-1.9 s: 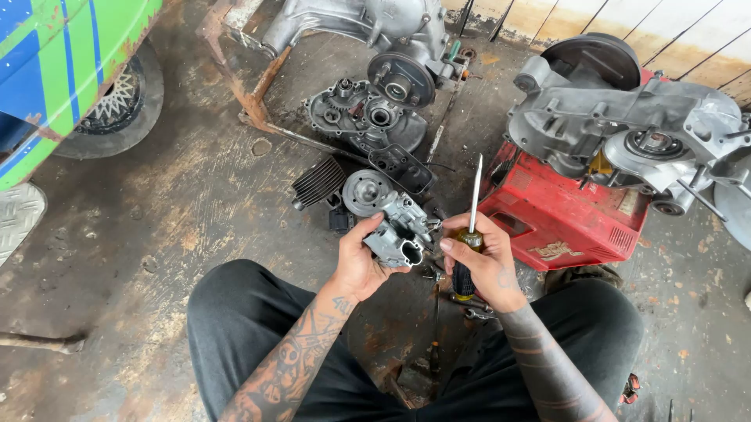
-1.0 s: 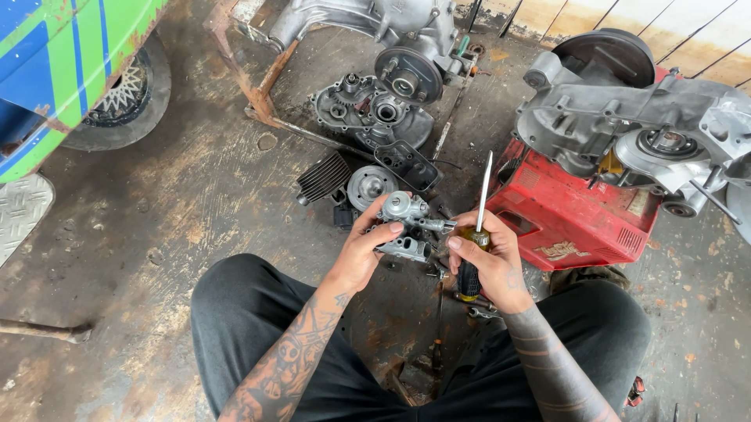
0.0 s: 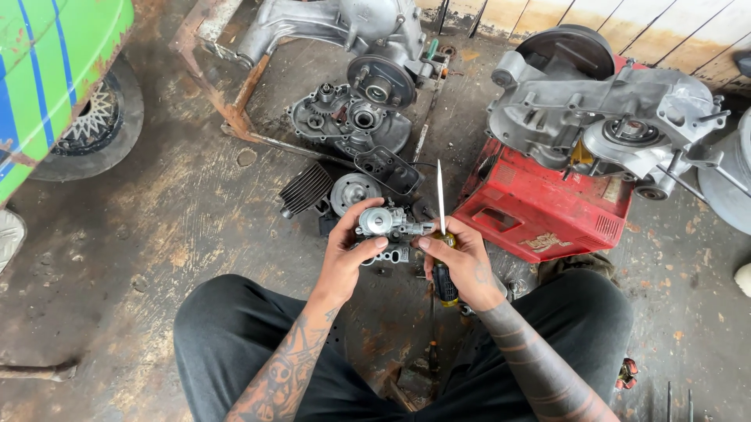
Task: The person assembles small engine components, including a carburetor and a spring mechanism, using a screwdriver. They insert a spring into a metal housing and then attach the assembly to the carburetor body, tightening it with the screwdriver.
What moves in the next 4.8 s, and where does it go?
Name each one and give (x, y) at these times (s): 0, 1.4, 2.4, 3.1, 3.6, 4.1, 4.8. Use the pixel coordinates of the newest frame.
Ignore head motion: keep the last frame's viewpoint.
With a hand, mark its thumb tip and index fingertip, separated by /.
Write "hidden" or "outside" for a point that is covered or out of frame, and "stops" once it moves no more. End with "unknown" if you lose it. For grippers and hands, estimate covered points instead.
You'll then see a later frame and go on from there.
silver carburetor body: (386, 232) (380, 229) (115, 278) (182, 215) (207, 221) (251, 224) (285, 217)
flathead screwdriver with yellow and black handle: (444, 244) (435, 259) (557, 282) (452, 219) (399, 187) (310, 223) (318, 224)
left hand: (392, 242)/(385, 200) (385, 224)/(376, 202) (112, 252)/(137, 186) (196, 196)/(216, 170) (217, 222)/(212, 207) (265, 241)/(255, 226) (295, 236)/(285, 219)
right hand: (422, 240)/(426, 235) (437, 229)/(434, 233) (590, 233)/(578, 226) unknown

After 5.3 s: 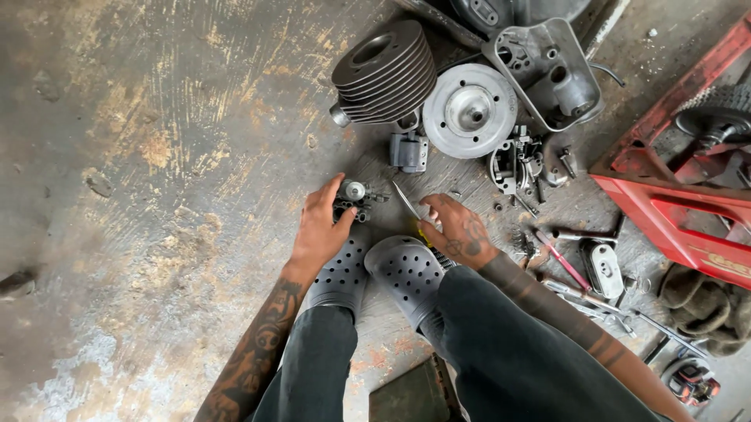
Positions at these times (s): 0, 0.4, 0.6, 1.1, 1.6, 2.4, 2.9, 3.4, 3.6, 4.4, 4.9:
thin small metal spring: hidden hidden hidden (464, 199) (443, 215) (406, 243) (403, 257) (406, 262) stops
left hand: (354, 211)/(344, 175) (351, 213)/(343, 175) (331, 215)/(322, 180) (350, 217)/(352, 188) (358, 227)/(353, 178) (398, 250)/(406, 233) (399, 255)/(401, 253) (400, 259)/(401, 260) (398, 258)/(398, 260) (400, 260)/(405, 254) (403, 264)/(401, 261)
right hand: (421, 224)/(421, 202) (424, 215)/(421, 200) (444, 202)/(443, 195) (474, 200)/(471, 195) (458, 210)/(461, 198) (410, 246)/(407, 245) (409, 261)/(408, 261) (411, 271)/(410, 271) (416, 266)/(416, 267) (408, 268)/(406, 263) (410, 270)/(408, 265)

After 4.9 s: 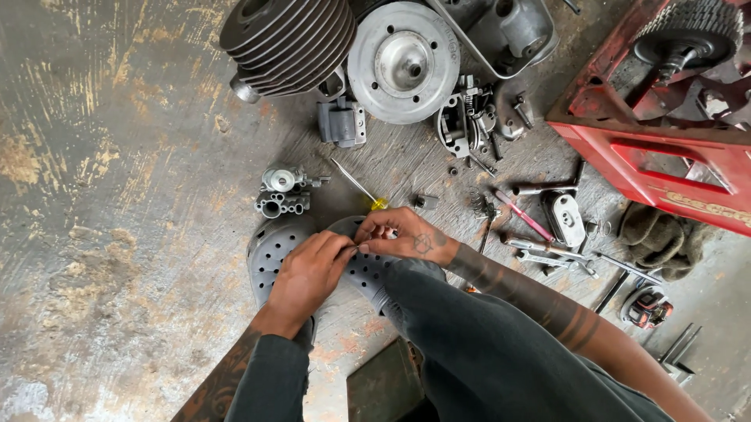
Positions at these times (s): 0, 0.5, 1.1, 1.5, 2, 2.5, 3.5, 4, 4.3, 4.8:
right hand: (363, 250)/(361, 244) (360, 249)/(359, 245) (358, 250)/(357, 243) (353, 249)/(363, 243) (357, 240)/(356, 240) stops

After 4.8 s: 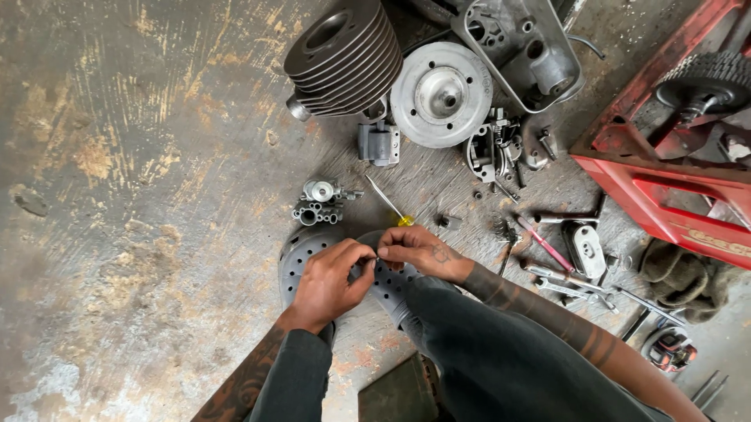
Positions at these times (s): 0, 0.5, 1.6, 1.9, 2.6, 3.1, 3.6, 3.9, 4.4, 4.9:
thin small metal spring: (377, 257) (379, 254) (388, 227) (390, 219) (396, 217) (399, 214) (401, 210) (406, 207) (410, 200) (410, 201)
left hand: (373, 258)/(371, 261) (377, 256)/(375, 252) (164, 244)/(60, 225) (193, 244)/(163, 253) (183, 239)/(180, 278) (198, 220)/(180, 260) (261, 232)/(193, 166) (167, 162)/(153, 214) (281, 226)/(281, 193) (315, 236)/(317, 189)
right hand: (381, 252)/(381, 260) (383, 248)/(381, 258) (391, 229)/(385, 232) (395, 222)/(390, 225) (402, 217)/(399, 219) (404, 214)/(401, 215) (408, 214)/(402, 216) (412, 211)/(406, 214) (410, 207)/(416, 200) (412, 204)/(415, 200)

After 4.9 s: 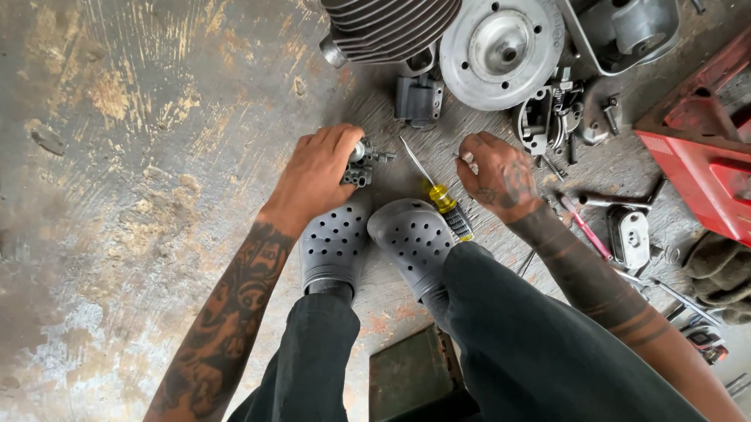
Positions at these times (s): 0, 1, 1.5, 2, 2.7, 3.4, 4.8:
small silver carburetor cover with rod: (554, 208) (554, 208) (554, 208) (554, 208) (556, 213) (419, 186) (407, 195)
left hand: (352, 187)/(359, 135) (385, 193)/(387, 129) (409, 198)/(410, 165) (411, 208)/(416, 175) (424, 219)/(434, 192) (405, 202)/(410, 177) (386, 198)/(391, 181)
right hand: (459, 159)/(463, 156) (452, 163)/(447, 155) (578, 181)/(581, 174) (560, 225)/(572, 210) (535, 227)/(551, 213) (416, 202)/(411, 179) (424, 210)/(426, 172)

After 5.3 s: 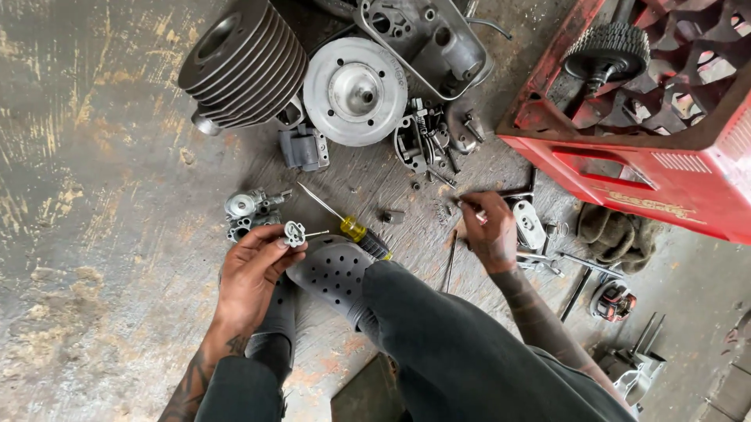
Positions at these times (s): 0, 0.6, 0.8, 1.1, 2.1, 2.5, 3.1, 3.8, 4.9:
small silver carburetor cover with rod: (295, 234) (287, 234) (291, 233) (288, 232) (164, 245) (169, 242) (182, 234) (239, 251) (164, 295)
small dark metal throttle slide: (392, 216) (392, 216) (392, 216) (392, 216) (392, 216) (392, 216) (392, 216) (387, 214) (408, 207)
left hand: (282, 243)/(286, 228) (275, 244)/(280, 228) (279, 244)/(283, 228) (277, 243)/(281, 226) (167, 257)/(162, 240) (175, 254)/(165, 219) (181, 251)/(180, 218) (231, 266)/(241, 223) (186, 296)/(186, 258)
right hand: (462, 203)/(460, 199) (459, 211)/(459, 205) (435, 214)/(433, 205) (390, 232)/(389, 212) (408, 168)/(446, 82) (450, 203)/(478, 165) (435, 229)/(434, 195) (410, 213)/(398, 203) (402, 206)/(409, 188)

